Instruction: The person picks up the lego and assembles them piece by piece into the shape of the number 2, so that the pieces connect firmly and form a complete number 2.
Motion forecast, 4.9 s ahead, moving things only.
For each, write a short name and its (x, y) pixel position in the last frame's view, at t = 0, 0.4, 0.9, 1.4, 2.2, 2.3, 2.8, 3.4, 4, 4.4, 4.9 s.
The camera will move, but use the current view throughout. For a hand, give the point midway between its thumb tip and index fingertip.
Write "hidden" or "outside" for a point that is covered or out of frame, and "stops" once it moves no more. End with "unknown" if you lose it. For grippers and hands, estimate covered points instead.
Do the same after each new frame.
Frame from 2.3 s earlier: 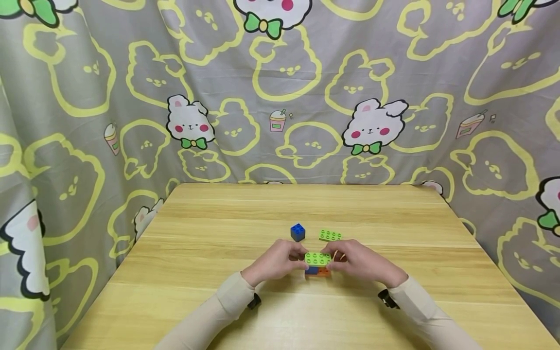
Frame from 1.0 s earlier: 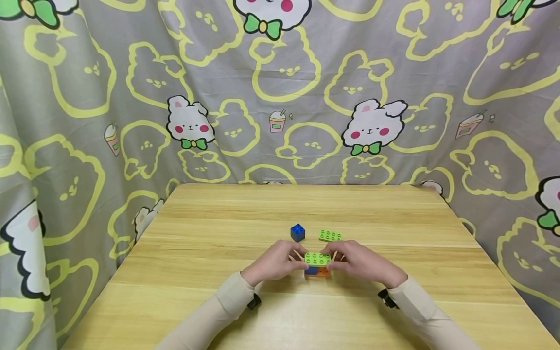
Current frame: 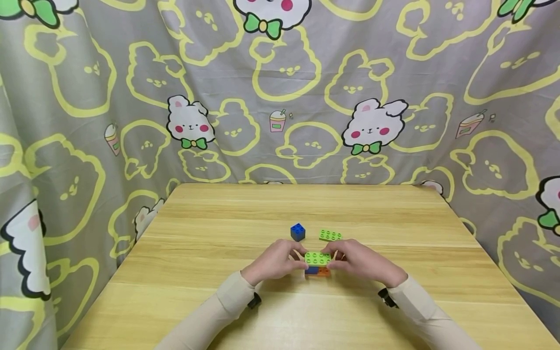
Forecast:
blue square lego brick: (297, 232) (297, 232) (297, 232) (297, 232) (297, 232) (297, 232) (297, 232) (299, 232) (302, 230) (305, 231) (310, 231)
right hand: (325, 264) (324, 263) (323, 262) (324, 247) (307, 224) (305, 225) (302, 231) (301, 233) (304, 231) (308, 230) (312, 231)

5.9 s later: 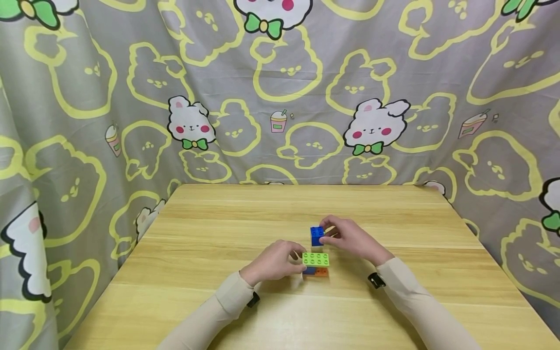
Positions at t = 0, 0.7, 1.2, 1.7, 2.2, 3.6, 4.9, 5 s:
blue square lego brick: (318, 236) (321, 241) (321, 245) (321, 248) stops
right hand: (320, 236) (324, 241) (323, 245) (320, 248) (320, 252) (322, 256) stops

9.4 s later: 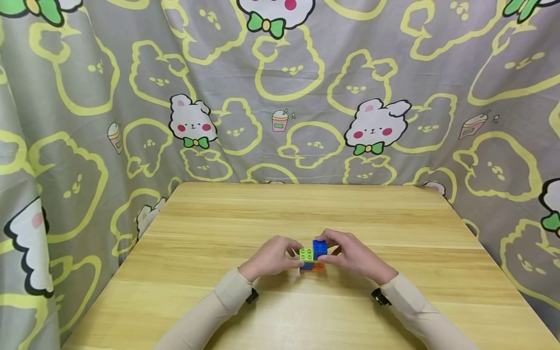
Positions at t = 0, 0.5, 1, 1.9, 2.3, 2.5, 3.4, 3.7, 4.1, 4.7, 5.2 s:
right hand: (317, 254) (317, 253) (317, 253) (316, 253) (327, 245) (335, 239) (340, 238) (341, 240) stops

